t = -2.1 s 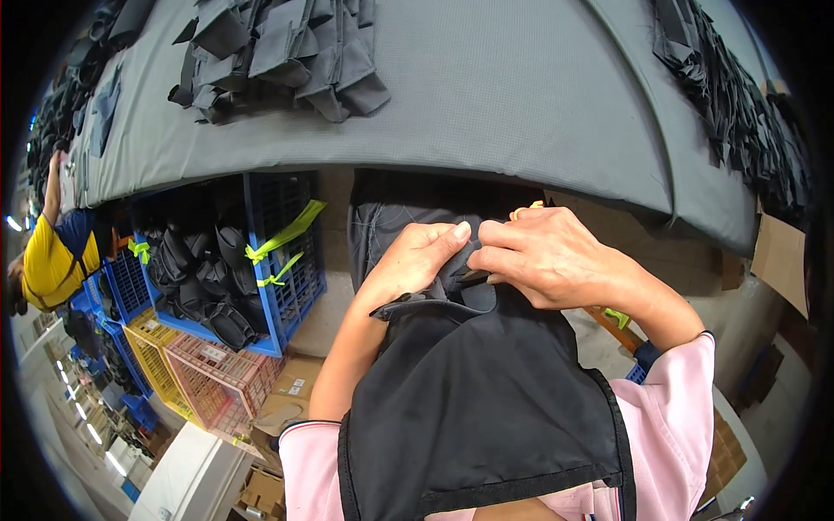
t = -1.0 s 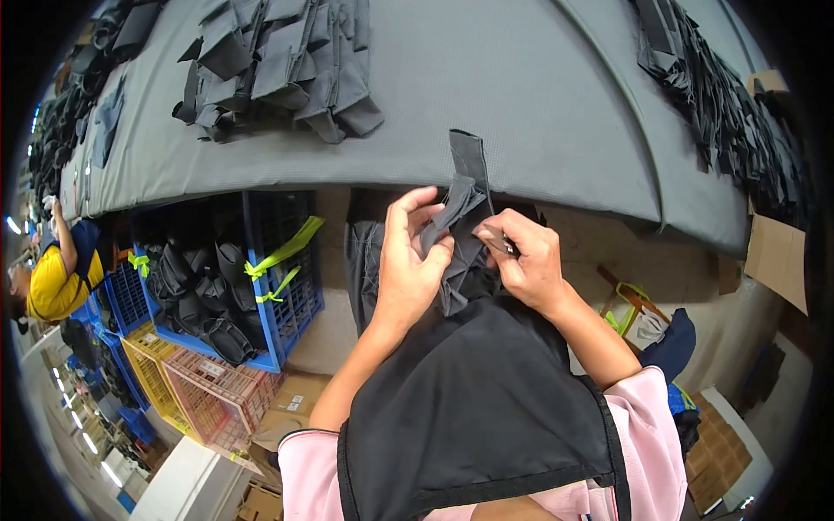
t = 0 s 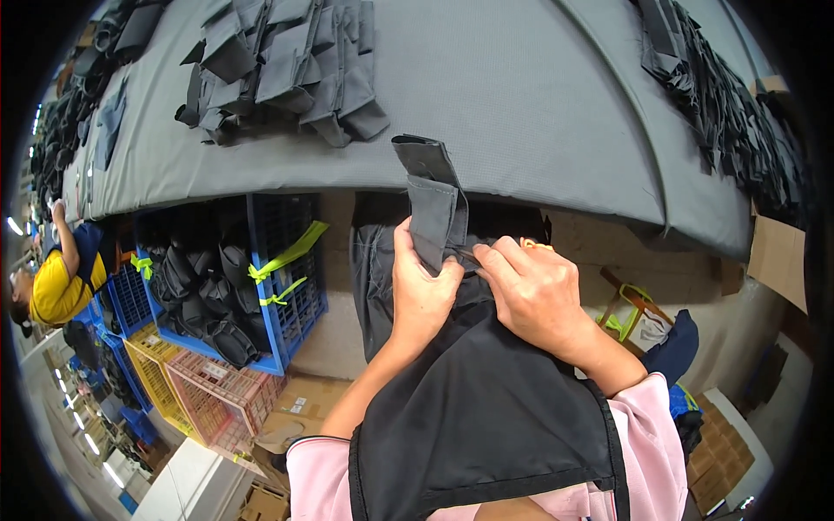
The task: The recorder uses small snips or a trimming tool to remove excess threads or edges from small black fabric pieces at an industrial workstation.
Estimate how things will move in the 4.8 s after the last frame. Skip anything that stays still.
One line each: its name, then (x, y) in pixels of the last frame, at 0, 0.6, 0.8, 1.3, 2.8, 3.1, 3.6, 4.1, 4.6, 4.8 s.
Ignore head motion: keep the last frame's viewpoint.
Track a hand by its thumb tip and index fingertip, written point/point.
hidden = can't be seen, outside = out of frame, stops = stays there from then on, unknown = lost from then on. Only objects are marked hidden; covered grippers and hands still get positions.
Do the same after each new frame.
dark gray sewn fabric strip: (438, 221) (419, 212) (424, 211) (430, 212) (423, 214) (430, 219) (419, 207) stops
small thread snips: (480, 260) (488, 234) (475, 250) (475, 259) (497, 254) (494, 255) (485, 281) (462, 299) (463, 294) (475, 295)
left hand: (452, 260)/(432, 218) (427, 226)/(438, 206) (409, 218)/(443, 209) (411, 216)/(446, 199) (394, 215)/(432, 208) (400, 218)/(437, 211) (399, 217)/(428, 208) (393, 215)/(419, 196) (395, 213)/(421, 195) unknown
right hand: (491, 268)/(488, 255) (475, 248)/(480, 219) (459, 265)/(459, 236) (469, 271)/(471, 245) (491, 260)/(494, 237) (492, 259)/(495, 241) (489, 288)/(489, 269) (471, 308)/(467, 289) (471, 304)/(470, 286) (477, 302)/(477, 287)

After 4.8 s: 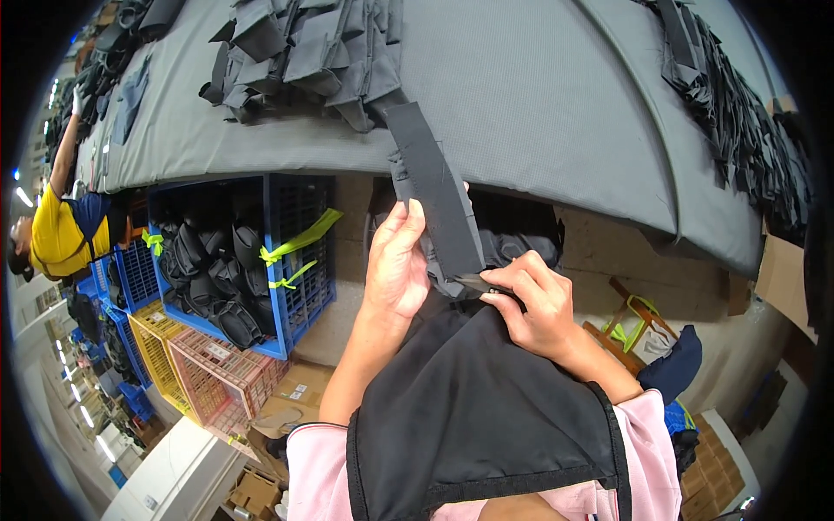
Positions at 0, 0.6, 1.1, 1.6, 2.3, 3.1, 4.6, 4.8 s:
dark gray sewn fabric strip: (441, 197) (445, 199) (441, 205) (438, 217) (444, 222) (449, 225) (464, 225) (470, 231)
small thread snips: (487, 285) (477, 289) (508, 260) (462, 273) (464, 281) (468, 281) (529, 223) (534, 223)
right hand: (489, 294)/(490, 277) (483, 295)/(485, 278) (500, 270)/(509, 250) (464, 282)/(470, 258) (465, 290)/(469, 268) (469, 290)/(475, 273) (520, 232)/(530, 205) (521, 228)/(532, 206)

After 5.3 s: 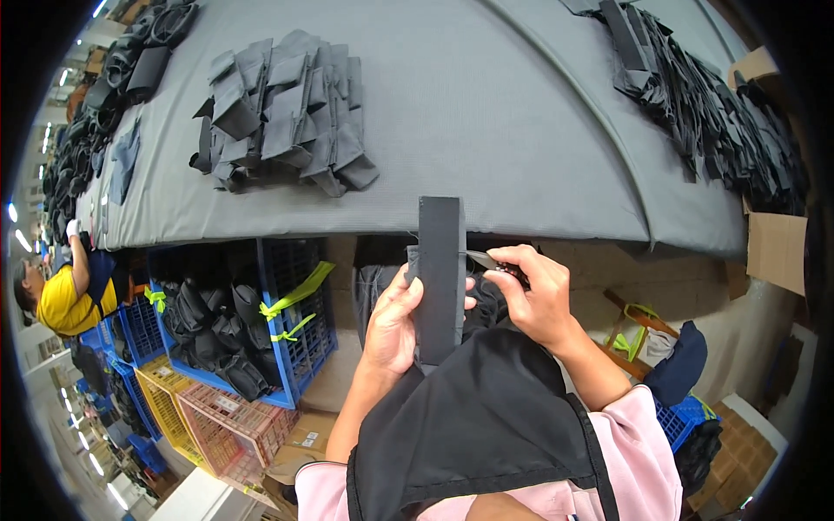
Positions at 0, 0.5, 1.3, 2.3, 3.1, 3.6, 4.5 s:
dark gray sewn fabric strip: (439, 280) (445, 287) (467, 297) (443, 307) (448, 264) (448, 270) (451, 274)
small thread snips: (500, 266) (471, 266) (523, 229) (515, 235) (508, 245) stops
left hand: (416, 279)/(439, 258) (425, 280)/(448, 266) (449, 308)/(469, 270) (450, 281)/(466, 234) (462, 288)/(449, 242) (460, 288)/(444, 255) (463, 291)/(447, 256)
right hand: (489, 273)/(496, 253) (475, 273)/(474, 253) (483, 239)/(495, 239) (506, 243)/(506, 222) (502, 252)/(510, 232) (504, 260)/(513, 243) (497, 258)/(509, 239)

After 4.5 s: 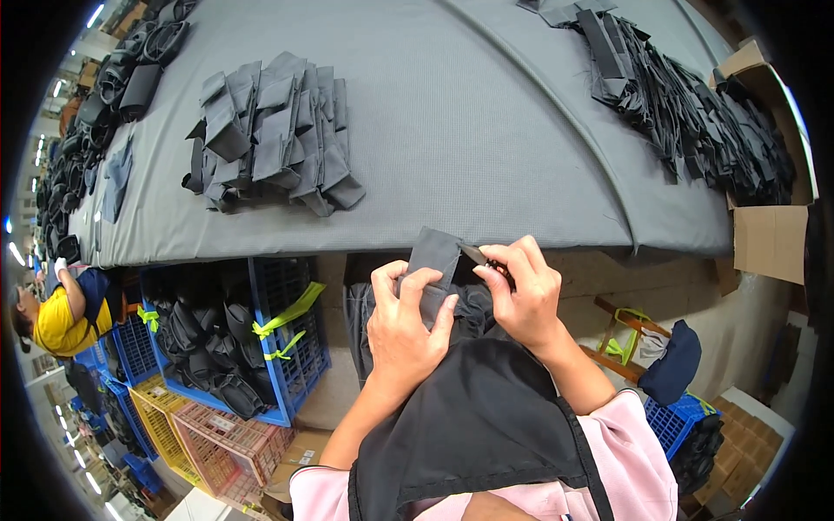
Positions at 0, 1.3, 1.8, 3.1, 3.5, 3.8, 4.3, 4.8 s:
small thread snips: (489, 262) (499, 254) (476, 243) (463, 278) (459, 275) (450, 281) (449, 279) (478, 278)
left hand: (448, 302)/(431, 269) (454, 302)/(436, 254) (437, 290)/(441, 273) (430, 285)/(439, 276) (414, 278)/(444, 274) (416, 280)/(444, 278) unknown
right hand: (480, 269)/(490, 250) (470, 266)/(481, 242) (462, 250)/(468, 237) (472, 283)/(466, 265) (466, 285)/(461, 263) (461, 289)/(455, 268) (456, 290)/(452, 268) (459, 287)/(466, 263)

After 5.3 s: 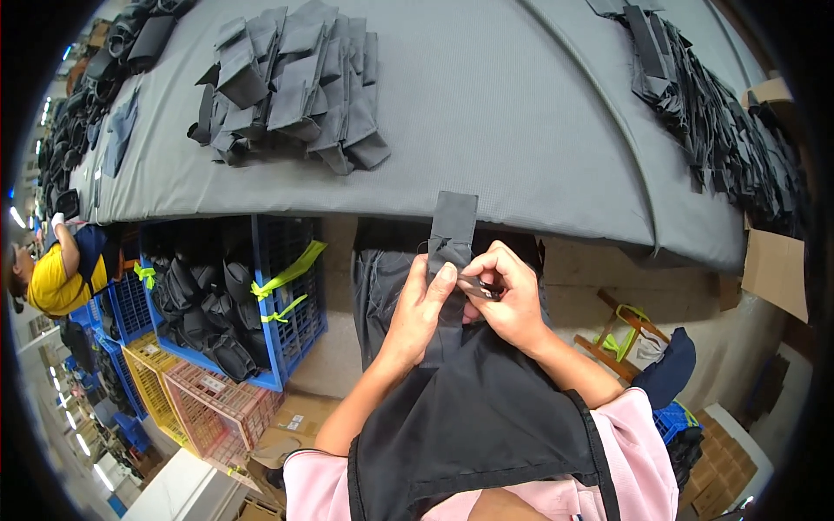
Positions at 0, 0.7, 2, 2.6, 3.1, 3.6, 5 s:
dark gray sewn fabric strip: (451, 263) (443, 255) (459, 275) (462, 285) (454, 274) (457, 272) (469, 276)
small thread snips: (485, 287) (490, 279) (482, 284) (478, 299) (522, 261) (505, 254) (483, 258)
left hand: (454, 267)/(441, 252) (448, 260)/(446, 229) (463, 293)/(466, 258) (470, 307)/(475, 271) (455, 286)/(455, 243) (458, 289)/(465, 256) (467, 300)/(460, 252)
right hand: (458, 287)/(469, 277) (492, 291)/(499, 268) (486, 296)/(488, 274) (486, 307)/(481, 285) (513, 272)/(521, 249) (505, 261)/(511, 242) (496, 274)/(488, 246)

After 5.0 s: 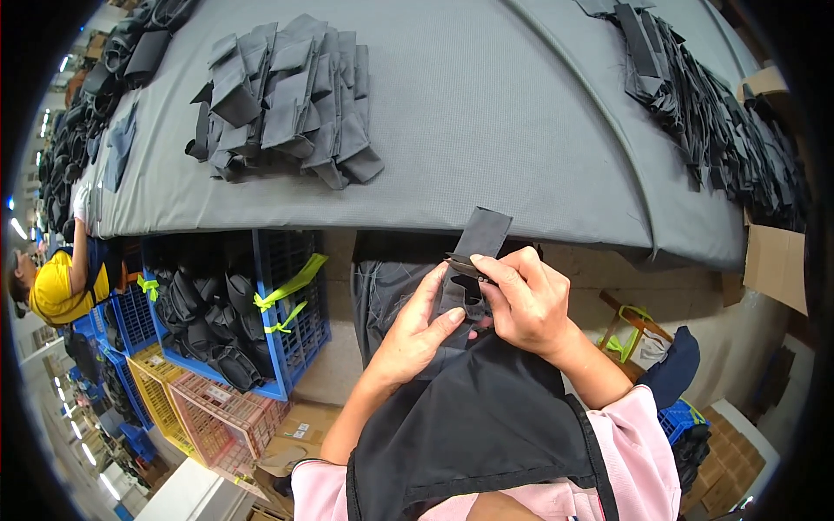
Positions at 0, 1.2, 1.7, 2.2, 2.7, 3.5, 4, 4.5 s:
dark gray sewn fabric strip: (464, 287) (454, 287) (448, 281) (439, 268) (405, 241) (417, 247) stops
small thread snips: (476, 270) (507, 272) (495, 261) (507, 251) (475, 324) (466, 325) (462, 333) (445, 332)
left hand: (462, 311)/(455, 263) (452, 298)/(461, 265) (445, 288)/(454, 258) (426, 265)/(435, 238) (391, 229)/(398, 211) (403, 229)/(414, 212) (407, 228)/(416, 211) unknown
right hand: (490, 284)/(480, 258) (502, 280)/(507, 257) (497, 269)/(497, 247) (502, 260)/(502, 242) (479, 331)/(471, 309) (476, 333)/(468, 315) (473, 339)/(466, 322) (456, 339)/(448, 323)

